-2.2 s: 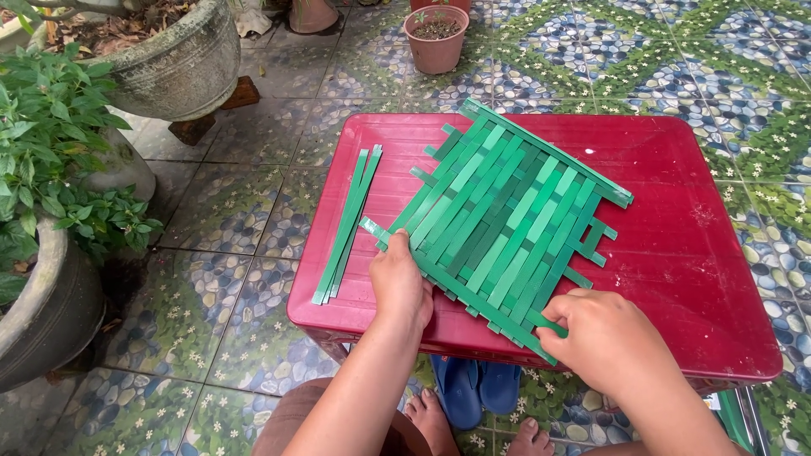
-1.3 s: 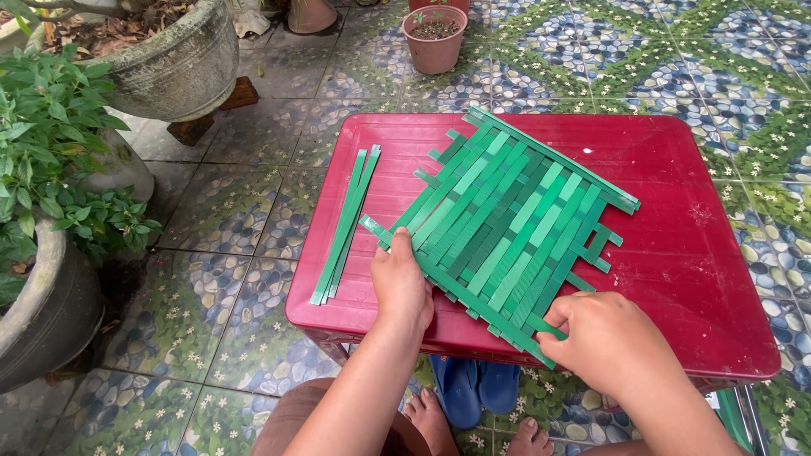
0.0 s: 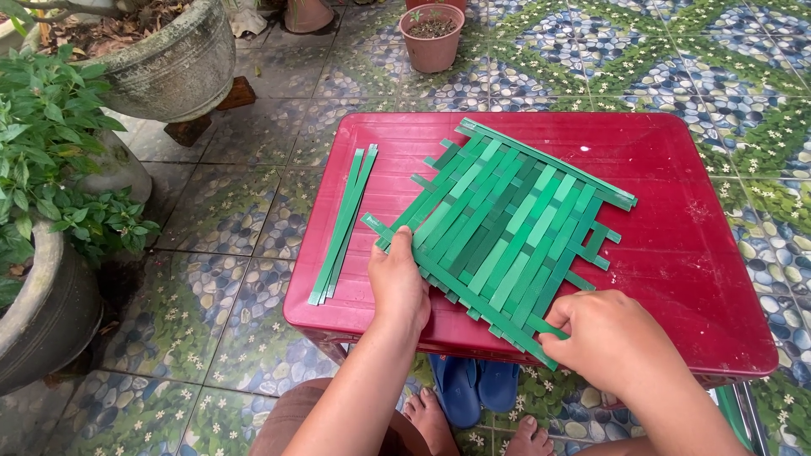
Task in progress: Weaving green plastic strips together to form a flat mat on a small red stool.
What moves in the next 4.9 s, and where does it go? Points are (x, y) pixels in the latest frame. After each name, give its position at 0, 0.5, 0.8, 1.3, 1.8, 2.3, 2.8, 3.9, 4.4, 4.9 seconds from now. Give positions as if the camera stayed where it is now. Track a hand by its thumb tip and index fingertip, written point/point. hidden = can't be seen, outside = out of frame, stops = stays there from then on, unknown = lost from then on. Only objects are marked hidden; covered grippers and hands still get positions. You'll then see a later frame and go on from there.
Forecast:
green woven plastic mat: (502, 234) (498, 231) (494, 226) (489, 226) (491, 228) (492, 230) (488, 228) stops
left hand: (403, 230)/(400, 241) (401, 235)/(396, 251) (400, 241)/(392, 254) (399, 239)/(392, 250) (400, 237)/(393, 251) (409, 232)/(398, 234) (408, 232)/(371, 234) (411, 233)/(397, 229) stops
right hand: (543, 338)/(552, 328) (540, 336)/(554, 327) (541, 330)/(552, 320) (535, 323)/(545, 303) (547, 332)/(560, 321) (543, 329)/(557, 319) (544, 321)/(550, 307) (553, 326)/(564, 317) (549, 314)/(553, 302) (563, 321)/(565, 305)

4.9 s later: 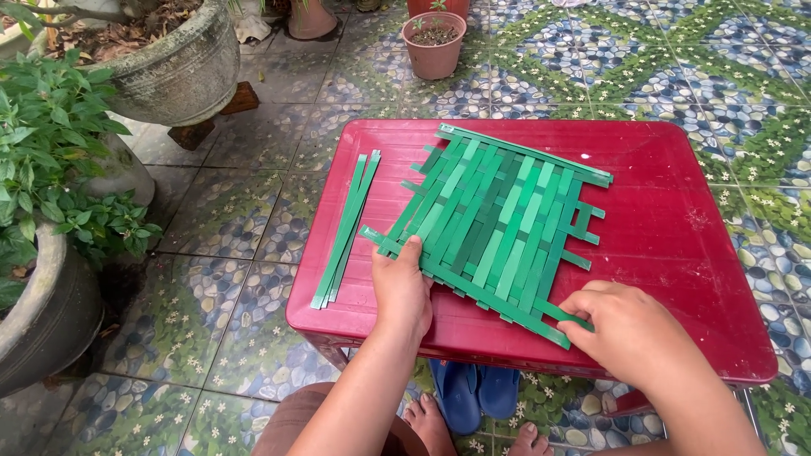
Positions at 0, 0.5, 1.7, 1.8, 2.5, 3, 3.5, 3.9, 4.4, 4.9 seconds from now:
green woven plastic mat: (488, 229) (490, 226) (520, 181) (509, 192) (535, 287) (569, 151) (534, 137) (537, 172) (521, 171) (532, 178)
left hand: (415, 238)/(401, 232) (418, 238)/(403, 232) (430, 232)/(422, 218) (421, 229)/(419, 218) (389, 205)/(441, 214) (481, 258)/(470, 213) (434, 226)/(427, 217) (416, 222)/(417, 213) (433, 237)/(416, 216) (437, 242)/(421, 223)
right hand: (563, 326)/(566, 310) (563, 325)/(567, 308) (660, 243)/(630, 255) (681, 243)/(661, 254) (638, 264)/(618, 254) (579, 264)/(585, 218) (608, 255)/(623, 223) (617, 260)/(625, 228) (605, 261)/(602, 244) (601, 265)/(611, 239)

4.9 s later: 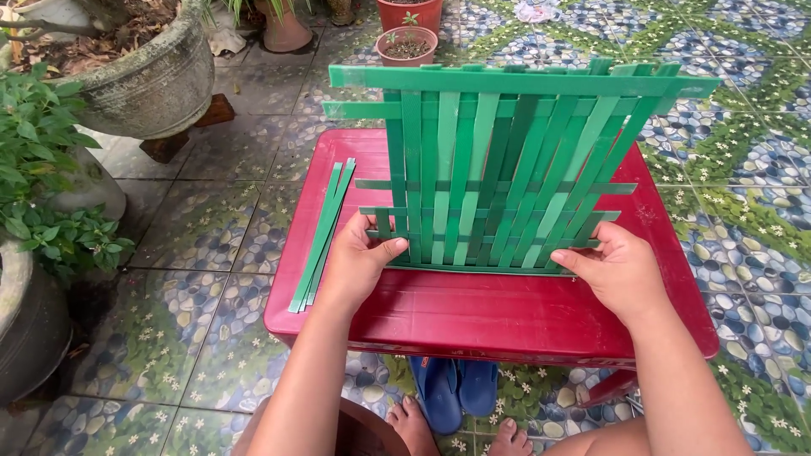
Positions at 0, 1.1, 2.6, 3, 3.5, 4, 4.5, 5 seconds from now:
green woven plastic mat: (494, 180) (499, 175) (501, 198) (500, 177) (499, 174) (497, 191) (498, 188) (487, 199)
left hand: (409, 243)/(393, 225) (394, 265)/(391, 256) (393, 259)/(381, 234) (393, 260)/(387, 238) (393, 262)/(388, 250) (397, 238)/(393, 238) (395, 232)/(389, 241) (399, 233)/(380, 249)
right hand: (560, 259)/(568, 235) (560, 263)/(573, 258) (563, 263)/(572, 258) (567, 268)/(594, 230) (568, 267)/(593, 232) (564, 267)/(605, 270) (575, 245)/(586, 260) (570, 253)/(574, 265)

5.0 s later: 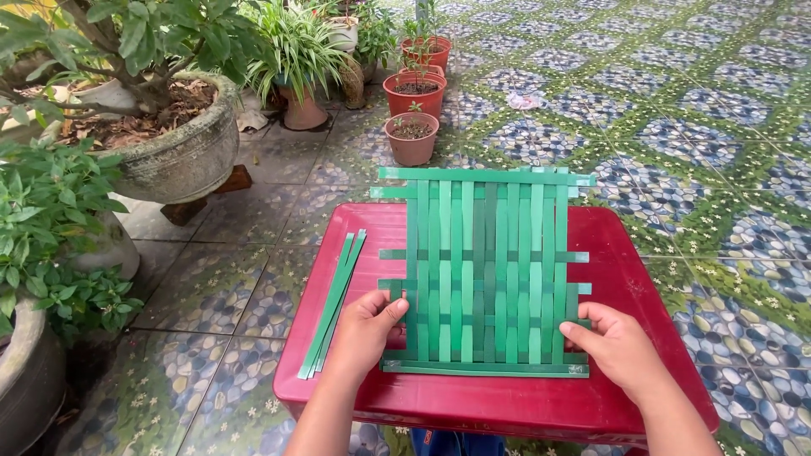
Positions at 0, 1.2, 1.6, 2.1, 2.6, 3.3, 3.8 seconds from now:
green woven plastic mat: (485, 272) (493, 268) (497, 266) (494, 274) (505, 285) (499, 285) (495, 273)
left hand: (405, 302)/(387, 317) (408, 310)/(399, 284) (373, 210)/(380, 184) (371, 171)/(379, 154) (389, 192)/(387, 207) (370, 195)/(375, 205) (421, 311)/(408, 282)
right hand: (564, 324)/(569, 337) (570, 326)/(572, 330) (570, 329)/(572, 334) (568, 332)/(566, 331) (727, 210)/(682, 180) (666, 190)/(646, 198) (595, 261)/(601, 235)

